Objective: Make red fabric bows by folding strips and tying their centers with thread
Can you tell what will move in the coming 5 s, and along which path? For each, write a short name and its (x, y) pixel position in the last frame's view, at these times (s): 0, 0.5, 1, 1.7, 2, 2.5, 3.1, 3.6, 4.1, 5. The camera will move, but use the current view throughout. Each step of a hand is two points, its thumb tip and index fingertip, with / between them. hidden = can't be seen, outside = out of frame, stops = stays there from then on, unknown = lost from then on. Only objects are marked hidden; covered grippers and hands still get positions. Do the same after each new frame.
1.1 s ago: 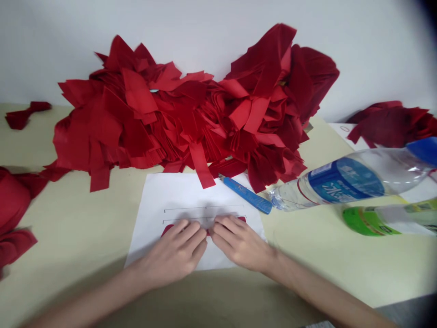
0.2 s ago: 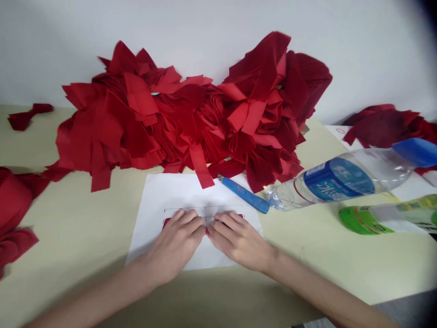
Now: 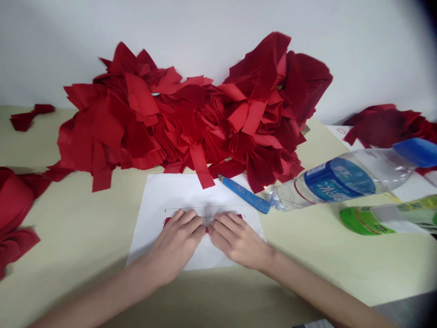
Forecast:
left hand: (201, 230)/(197, 240) (203, 225)/(203, 238) (204, 225)/(202, 239) (219, 266)/(216, 284) (216, 258)/(215, 275) (199, 225)/(203, 228) (204, 222)/(203, 233) stops
right hand: (213, 233)/(211, 232) (214, 229)/(211, 231) (212, 229)/(210, 229) (213, 225)/(209, 223) (213, 223)/(208, 222) (213, 223)/(209, 222) (213, 223)/(209, 227) (257, 200)/(249, 194) (243, 215)/(242, 219) (213, 225)/(212, 226)

